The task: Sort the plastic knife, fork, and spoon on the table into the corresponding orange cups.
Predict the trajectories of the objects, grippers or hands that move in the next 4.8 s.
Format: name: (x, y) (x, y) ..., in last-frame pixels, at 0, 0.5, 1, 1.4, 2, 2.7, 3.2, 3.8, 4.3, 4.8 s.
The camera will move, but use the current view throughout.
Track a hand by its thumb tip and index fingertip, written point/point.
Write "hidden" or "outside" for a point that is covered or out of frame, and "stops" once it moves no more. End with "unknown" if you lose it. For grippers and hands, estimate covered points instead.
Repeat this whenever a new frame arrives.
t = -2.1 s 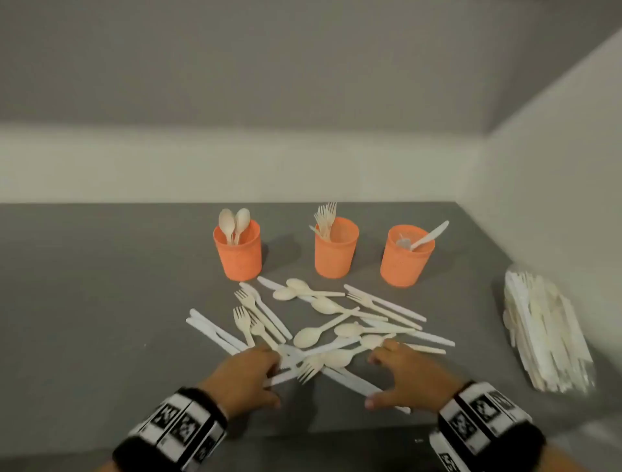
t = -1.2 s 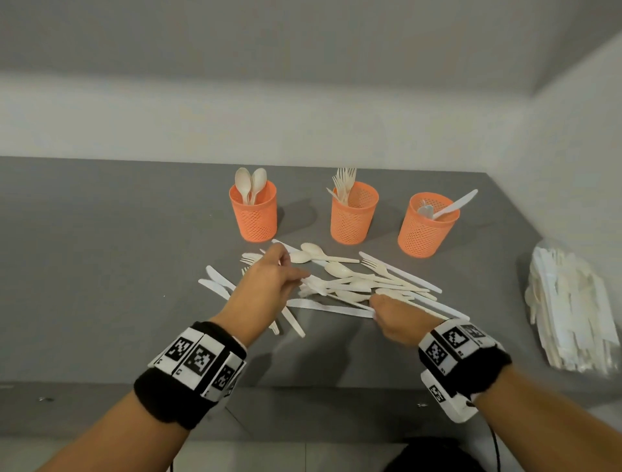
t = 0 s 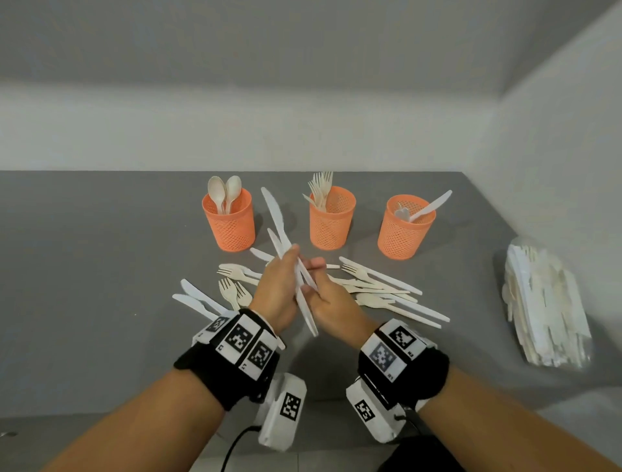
bunch of white plastic knives, forks and spoons: (292, 265) (274, 278) (267, 284) (271, 283) (326, 229) (295, 229) (274, 212) (272, 219) (286, 224) (299, 232)
white plastic knife: hidden hidden hidden hidden hidden hidden hidden (304, 206) (325, 208) (431, 133)
white plastic knife: hidden hidden hidden hidden hidden hidden hidden hidden (312, 210) (431, 118)
cream plastic spoon: hidden hidden hidden hidden hidden hidden hidden (236, 181) (238, 226) (198, 289)
left hand: (296, 245)/(304, 252) (279, 254)/(280, 260) (278, 264)/(281, 271) (289, 265)/(282, 278) (352, 226)/(350, 233) (308, 208)/(320, 211) (302, 205)/(294, 201) (294, 221)/(300, 201) (310, 231)/(316, 216) (320, 220)/(320, 226)
right hand: (300, 281)/(296, 264) (363, 310)/(369, 274) (362, 289)/(365, 276) (378, 268)/(382, 256) (347, 224)/(352, 221) (316, 244)/(302, 223) (297, 253)/(295, 254) (308, 228)/(301, 226) (327, 231)/(317, 226) (416, 167)/(409, 166)

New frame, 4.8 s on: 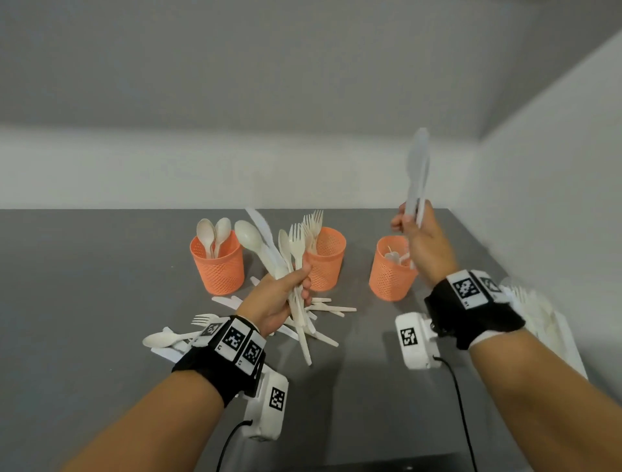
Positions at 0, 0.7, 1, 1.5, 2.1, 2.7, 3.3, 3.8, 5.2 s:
bunch of white plastic knives, forks and spoons: (288, 278) (319, 276) (324, 280) (340, 282) (335, 296) (322, 296) (322, 287) (330, 281) (191, 196)
white plastic knife: (418, 185) (405, 237) (396, 234) (396, 234) (396, 234) (396, 234) (396, 234) hidden hidden
white plastic knife: (418, 180) (456, 361) (456, 361) (432, 369) (411, 264) (415, 232) (440, 205) (470, 198) hidden
left hand: (310, 264)/(310, 271) (348, 271)/(348, 280) (353, 278)/(349, 285) (366, 287)/(376, 280) (368, 314)/(373, 309) (354, 310)/(350, 319) (346, 280)/(357, 287) (352, 270)/(366, 276) (219, 185)/(212, 205)
right hand: (405, 211)/(398, 210) (394, 226)/(392, 232) (398, 225)/(422, 201) (411, 369)/(413, 356) (346, 273)/(350, 263) (369, 209)/(370, 224) (415, 210)/(412, 223) (438, 183)/(423, 186) (325, 248)/(324, 236)

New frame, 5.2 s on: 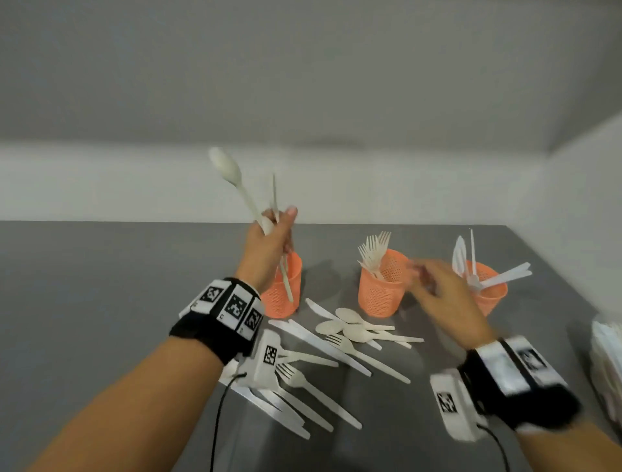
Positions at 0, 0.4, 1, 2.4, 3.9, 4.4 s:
bunch of white plastic knives, forks and spoons: (264, 220) (275, 240) (284, 258) hidden hidden hidden
bunch of mixed white plastic cutlery: (311, 365) (311, 365) (311, 365) (304, 356) (296, 306) (302, 309)

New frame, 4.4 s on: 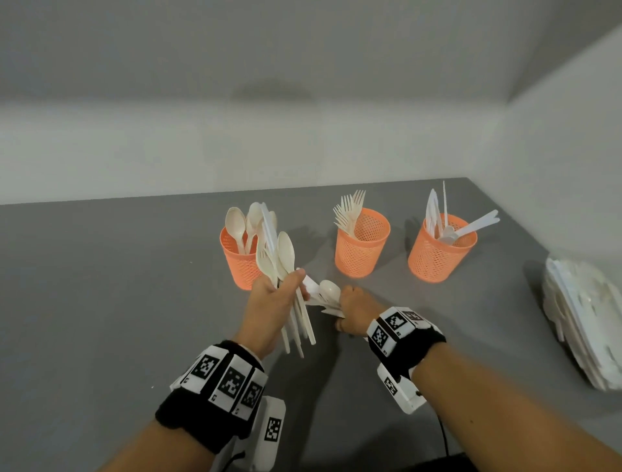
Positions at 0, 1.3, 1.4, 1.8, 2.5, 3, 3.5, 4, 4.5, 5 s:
bunch of mixed white plastic cutlery: (283, 279) (382, 258) (381, 260) (388, 272) (395, 275) (404, 271) (390, 261) (390, 255) (399, 260) (387, 259)
few white plastic knives: hidden hidden hidden (439, 220) (495, 205) (495, 176) (519, 181) (468, 211) hidden hidden
white plastic knife: hidden hidden hidden hidden hidden hidden hidden hidden (424, 206) (472, 205)
left hand: (300, 267)/(303, 281) (425, 262)/(414, 247) (418, 265)/(415, 252) (418, 300)/(426, 282) (417, 300)/(438, 285) (428, 296)/(440, 283) (419, 278)/(427, 266) (422, 263)/(419, 255) (430, 275)/(429, 270) (418, 258)/(411, 260)
right hand: (337, 320)/(345, 295) (403, 315)/(390, 255) (405, 322)/(385, 263) (432, 218)/(423, 208) (495, 174)/(479, 188) (475, 156)/(468, 169) (527, 140)/(517, 136) (449, 197)/(455, 186) (424, 187)/(427, 195) (490, 162)/(481, 168)

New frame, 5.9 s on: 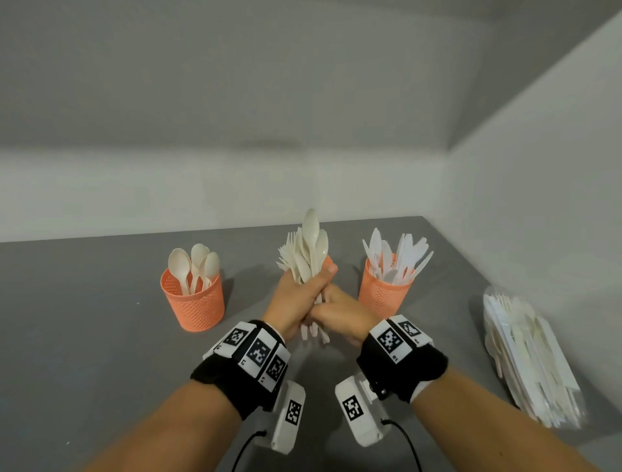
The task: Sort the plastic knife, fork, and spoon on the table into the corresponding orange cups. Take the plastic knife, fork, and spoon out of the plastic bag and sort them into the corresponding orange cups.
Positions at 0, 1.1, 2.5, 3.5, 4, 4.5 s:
bunch of mixed white plastic cutlery: (310, 272) (300, 285) (293, 280) (228, 271) (199, 268) (199, 268)
few cream plastic forks: hidden (310, 266) (343, 239) (302, 256) stops
left hand: (332, 264)/(328, 260) (326, 306)/(318, 272) (302, 291)/(308, 283) unknown
right hand: (307, 319)/(293, 295) (304, 275)/(298, 252) (353, 211)/(348, 206) unknown

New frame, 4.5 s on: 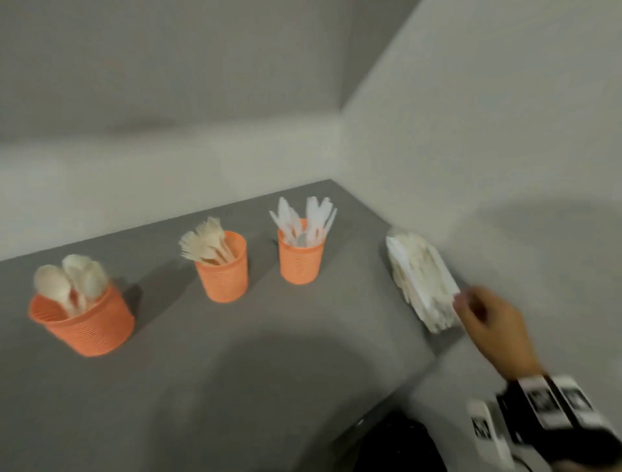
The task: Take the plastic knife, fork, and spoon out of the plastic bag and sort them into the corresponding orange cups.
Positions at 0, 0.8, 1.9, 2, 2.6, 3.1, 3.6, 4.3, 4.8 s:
clear zip bag of plastic cutlery: (424, 279) hidden (263, 340) (264, 339) (266, 339) (257, 352) (255, 354) (264, 356) (275, 365)
thick bundle of white plastic cutlery: hidden hidden hidden hidden (262, 331) (253, 344) (256, 346) (292, 288) (311, 260)

